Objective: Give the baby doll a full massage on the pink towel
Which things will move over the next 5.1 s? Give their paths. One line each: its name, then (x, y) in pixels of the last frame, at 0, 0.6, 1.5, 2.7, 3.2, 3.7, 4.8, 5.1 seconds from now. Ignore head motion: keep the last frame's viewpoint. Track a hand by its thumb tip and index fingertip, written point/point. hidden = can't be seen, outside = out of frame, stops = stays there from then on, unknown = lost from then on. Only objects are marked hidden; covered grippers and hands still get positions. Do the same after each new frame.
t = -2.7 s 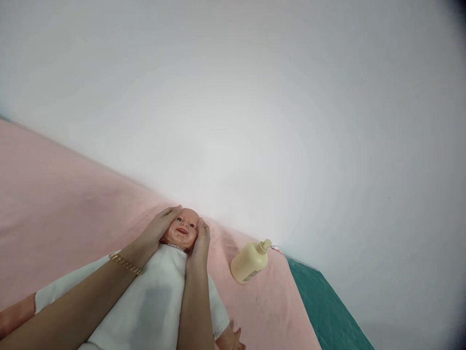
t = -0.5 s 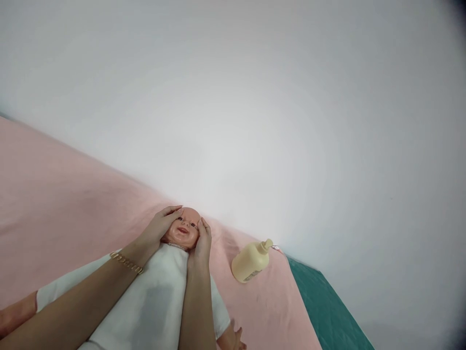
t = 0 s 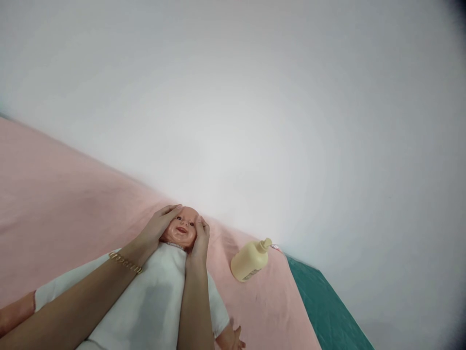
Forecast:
baby doll in white outfit: (155, 289) (156, 289) (155, 290) (154, 287) (161, 273) (159, 281) stops
left hand: (186, 207)/(183, 210) (188, 210)/(183, 210) (189, 212)/(182, 210) (173, 219)/(173, 210) (178, 232)/(176, 215) (176, 229)/(176, 209) stops

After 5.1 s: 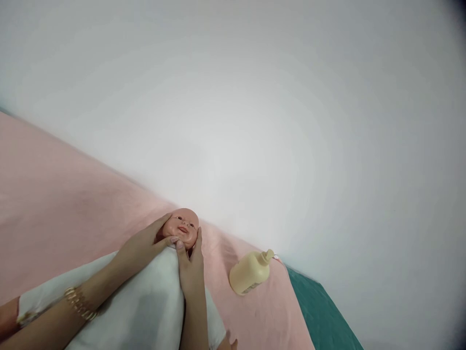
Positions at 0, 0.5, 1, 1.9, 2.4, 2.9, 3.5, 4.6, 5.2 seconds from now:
left hand: (174, 233)/(172, 215) (172, 228)/(172, 214) (171, 227)/(173, 214) (167, 222)/(169, 215) (176, 235)/(173, 215) (171, 226)/(171, 213) (174, 229)/(174, 214) (169, 224)/(170, 214) (174, 235)/(176, 214)
right hand: (180, 239)/(200, 227) (190, 236)/(200, 228) (188, 236)/(200, 227) (198, 234)/(199, 228) (182, 238)/(200, 227) (194, 235)/(201, 228) (188, 236)/(200, 228) (196, 235)/(200, 228) (182, 237)/(199, 227)

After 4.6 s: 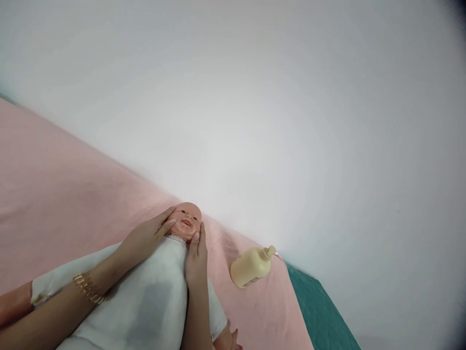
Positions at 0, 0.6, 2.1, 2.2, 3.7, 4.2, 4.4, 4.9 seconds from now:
baby doll in white outfit: (156, 285) (155, 285) (155, 286) (155, 286) (155, 284) (153, 284) (150, 281) (152, 296)
left hand: (173, 217)/(174, 207) (178, 228)/(179, 208) (177, 227)/(176, 208) (177, 226)/(176, 209) (170, 215)/(172, 208) (172, 216)/(173, 208) (170, 220)/(173, 214) (245, 235)/(238, 250)
right hand: (199, 229)/(203, 223) (186, 231)/(202, 221) (185, 231)/(203, 221) (187, 231)/(202, 222) (202, 230)/(201, 221) (203, 230)/(200, 221) (203, 229)/(200, 220) (220, 258)/(212, 258)

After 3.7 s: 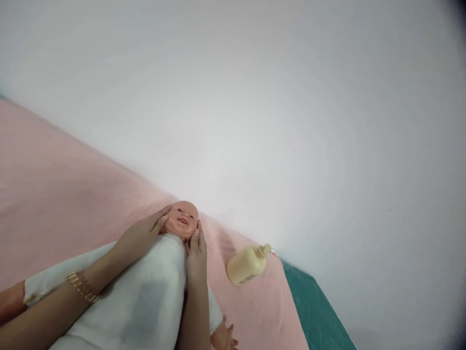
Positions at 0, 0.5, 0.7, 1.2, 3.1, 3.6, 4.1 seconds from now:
baby doll in white outfit: (151, 282) (150, 282) (146, 280) (148, 294) (148, 294) (148, 277) (149, 282)
left hand: (166, 214)/(169, 207) (169, 215)/(170, 207) (166, 219)/(170, 213) (241, 233)/(234, 248) (147, 292)/(150, 237) (121, 238)/(139, 242) (149, 299)/(162, 291)
right hand: (198, 228)/(198, 219) (200, 228)/(197, 219) (200, 228)/(197, 219) (217, 256)/(208, 256) (184, 269)/(169, 232) (111, 332)/(104, 303) (176, 272)/(177, 248)

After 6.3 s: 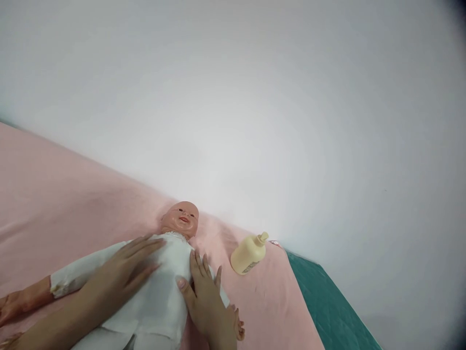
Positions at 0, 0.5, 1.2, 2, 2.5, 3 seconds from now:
left hand: (155, 268)/(164, 244) (166, 327)/(185, 316) (159, 276)/(165, 240) unknown
right hand: (179, 275)/(191, 251) (187, 271)/(190, 251) (187, 271)/(192, 252) (106, 333)/(113, 287) (160, 282)/(188, 252) (176, 278)/(188, 255)

